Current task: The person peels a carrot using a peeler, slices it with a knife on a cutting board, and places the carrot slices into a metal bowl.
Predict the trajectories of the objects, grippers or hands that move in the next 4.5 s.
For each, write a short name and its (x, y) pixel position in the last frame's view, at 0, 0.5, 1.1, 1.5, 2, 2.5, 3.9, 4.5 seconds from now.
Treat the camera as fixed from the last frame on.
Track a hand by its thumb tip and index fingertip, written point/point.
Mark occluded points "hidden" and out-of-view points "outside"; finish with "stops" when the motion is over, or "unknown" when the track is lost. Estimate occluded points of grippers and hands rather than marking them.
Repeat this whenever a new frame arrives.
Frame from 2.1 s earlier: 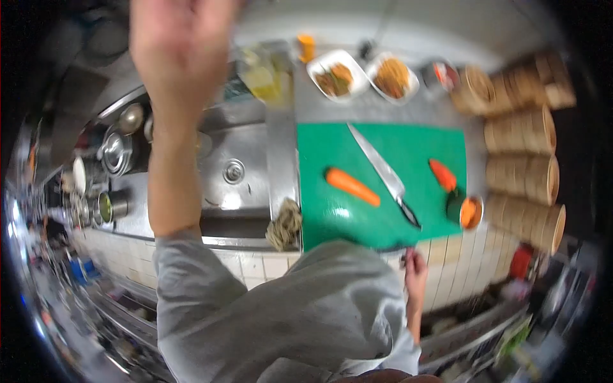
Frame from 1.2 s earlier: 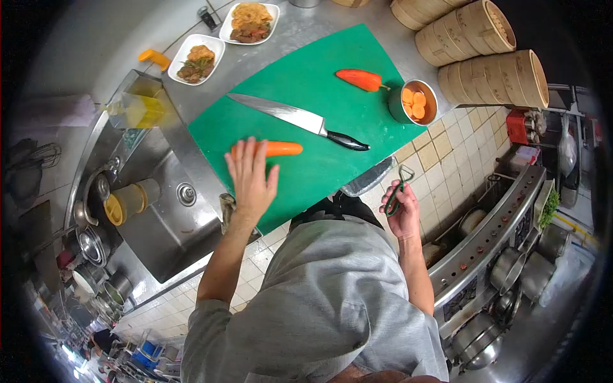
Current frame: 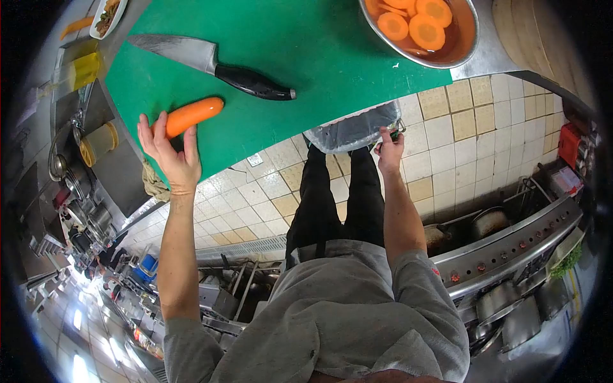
whole carrot: (193, 114) (187, 114) (191, 110) (192, 111) (177, 171) (255, 233) (305, 191) (300, 173)
green-handled peeler: (395, 135) (394, 137) (408, 183) (406, 200) (341, 246) (335, 278) (314, 259) (341, 256)
gray lined trash bin: (354, 130) (354, 132) (348, 159) stops
left hand: (193, 127)/(164, 112) (194, 128)/(153, 118) (196, 124)/(151, 116) (177, 144)/(156, 123) (127, 210)/(133, 170) (281, 283)/(268, 222) (226, 206)/(283, 139) (213, 175)/(275, 118)
right hand: (383, 127)/(389, 132) (377, 134)/(382, 134) (395, 181)/(400, 179) (388, 210)/(407, 183) (329, 264)/(345, 218) (331, 290)/(312, 252) (325, 281)/(336, 249) (344, 276)/(358, 243)

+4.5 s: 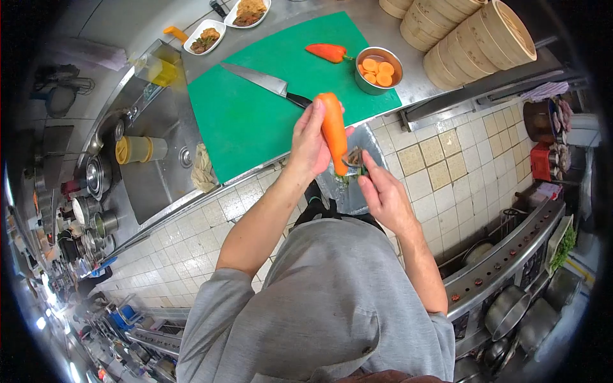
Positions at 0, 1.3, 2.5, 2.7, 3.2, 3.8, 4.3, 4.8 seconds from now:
whole carrot: (334, 130) (331, 123) (345, 134) (332, 122) (348, 138) (347, 138) (337, 121) (335, 123)
green-handled peeler: (358, 164) (358, 176) (358, 149) (360, 172) (363, 142) (370, 150) (363, 170) (369, 173)
left hand: (314, 101)/(330, 98) (306, 94)/(323, 92) (328, 104)/(341, 99) (310, 92)/(325, 88) (327, 106)/(347, 101) (332, 105)/(347, 101) (313, 89)/(334, 87) (321, 88)/(331, 86)
right hand: (362, 181)/(366, 153) (365, 195)/(367, 169) (361, 168)/(367, 138) (364, 191)/(367, 162) (365, 165)/(371, 134) (370, 169)/(376, 139) (366, 190)/(370, 162) (373, 186)/(377, 162)

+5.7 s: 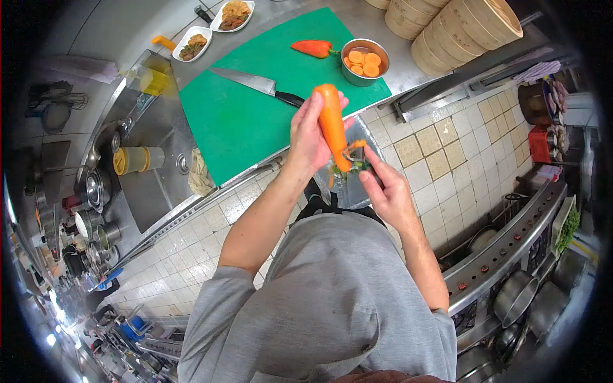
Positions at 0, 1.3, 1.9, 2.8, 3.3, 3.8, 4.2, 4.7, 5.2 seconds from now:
whole carrot: (332, 125) (325, 121) (309, 191) (311, 209) (317, 203) (323, 153) (333, 127) (326, 110) (315, 107)
green-handled peeler: (360, 163) (352, 164) (360, 180) (367, 178) (366, 180) (350, 164) (351, 144) (355, 154) (348, 161)
left hand: (314, 95)/(330, 90) (300, 93)/(319, 89) (319, 189)/(315, 181) (320, 196)/(317, 190) (321, 185)/(320, 185) (305, 124)/(324, 121) (316, 96)/(333, 91) (299, 79)/(324, 76) (285, 80)/(312, 72)
right hand: (362, 177)/(366, 150) (357, 178)/(358, 152) (358, 186)/(360, 172) (366, 183)/(368, 172) (365, 186)/(368, 175) (352, 173)/(353, 152) (355, 158)/(358, 132) (358, 167)/(362, 141) (351, 177)/(354, 149)

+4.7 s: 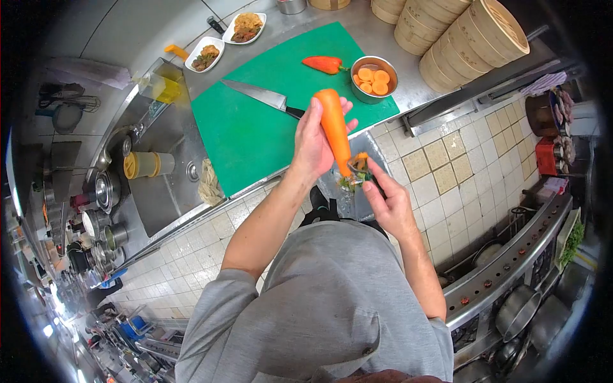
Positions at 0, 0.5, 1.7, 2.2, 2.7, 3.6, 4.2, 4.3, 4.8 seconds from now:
whole carrot: (335, 129) (324, 127) (326, 135) (330, 131) (260, 135) (261, 157) (261, 147) (263, 141) (311, 141)
green-handled peeler: (362, 173) (355, 180) (360, 182) (353, 176) (365, 188) (377, 198) (387, 190) (383, 185) (340, 159)
left hand: (310, 99)/(334, 95) (296, 100)/(322, 92) (298, 102)/(324, 97) (301, 105)/(322, 94) (239, 131)/(234, 133) (361, 188)/(366, 173) (264, 158)/(253, 139) (266, 152)/(260, 139) (294, 126)/(320, 129)
right hand: (364, 186)/(369, 161) (357, 195)/(361, 168) (361, 196)/(367, 169) (356, 191)/(362, 160) (361, 197)/(366, 177) (387, 194)/(362, 195) (395, 187)/(378, 186) (388, 185)/(376, 181) (345, 176)/(347, 146)

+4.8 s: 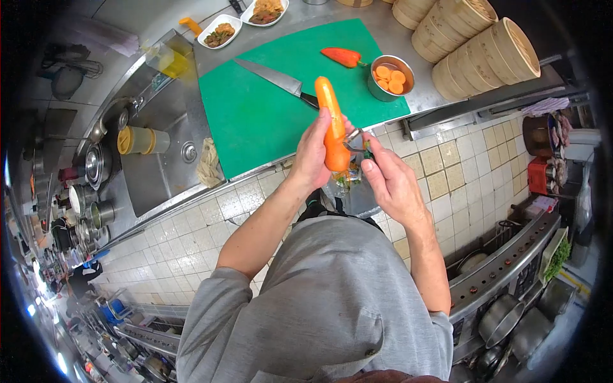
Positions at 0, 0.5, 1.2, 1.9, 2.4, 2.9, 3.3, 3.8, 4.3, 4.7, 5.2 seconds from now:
whole carrot: (333, 126) (343, 115) (351, 120) (362, 123) (366, 134) (363, 132) (358, 128) (354, 123) (367, 135) (356, 125) (372, 132)
green-handled peeler: (362, 147) (356, 187) (372, 172) (376, 169) (387, 169) (378, 175) (382, 170) (369, 178) (382, 154) (374, 178) (383, 156)
left hand: (319, 109)/(342, 117) (326, 96)/(349, 104) (339, 100)/(355, 105) (350, 101)/(364, 106) (366, 111)/(372, 113) (355, 101)/(370, 109) (354, 102)/(366, 105) (342, 92)/(353, 96) (368, 105)/(372, 104) (350, 92)/(353, 93) (369, 104)/(377, 103)
right hand: (367, 164)/(370, 135) (364, 202)/(365, 177) (373, 188)/(378, 160) (379, 184)/(384, 158) (389, 186)/(395, 161) (380, 187)/(385, 163) (384, 186)/(388, 163) (373, 195)/(376, 170) (384, 173)/(390, 147) (379, 196)/(382, 171) (385, 177)/(391, 150)

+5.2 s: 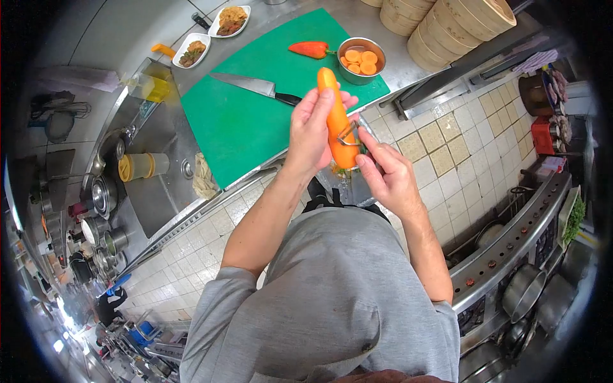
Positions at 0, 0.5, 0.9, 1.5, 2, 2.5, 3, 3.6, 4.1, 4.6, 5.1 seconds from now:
whole carrot: (337, 119) (325, 119) (329, 114) (328, 120) (321, 116) (328, 121) (321, 113) (328, 111) (315, 108) (326, 106) (317, 104)
green-handled peeler: (354, 141) (365, 158) (348, 143) (356, 147) (353, 164) (356, 148) (355, 162) (348, 143) (358, 159) (351, 149) (361, 166)
left hand: (328, 91)/(340, 88) (316, 85)/(323, 84) (315, 83)/(326, 80) (314, 85)/(325, 83) (296, 81)/(307, 83) (307, 86)/(323, 82) (295, 78)/(307, 78) (309, 75)/(318, 77) (295, 71)/(306, 71) (306, 70)/(317, 70) (289, 74)/(304, 74)
right hand: (361, 162)/(362, 133) (371, 174)/(371, 149) (359, 164)/(358, 134) (365, 165)/(365, 136) (360, 180)/(359, 152) (364, 163)/(365, 135) (363, 179)/(363, 153) (358, 164)/(358, 135) (366, 175)/(365, 148) (359, 165)/(360, 135) (369, 181)/(368, 158)

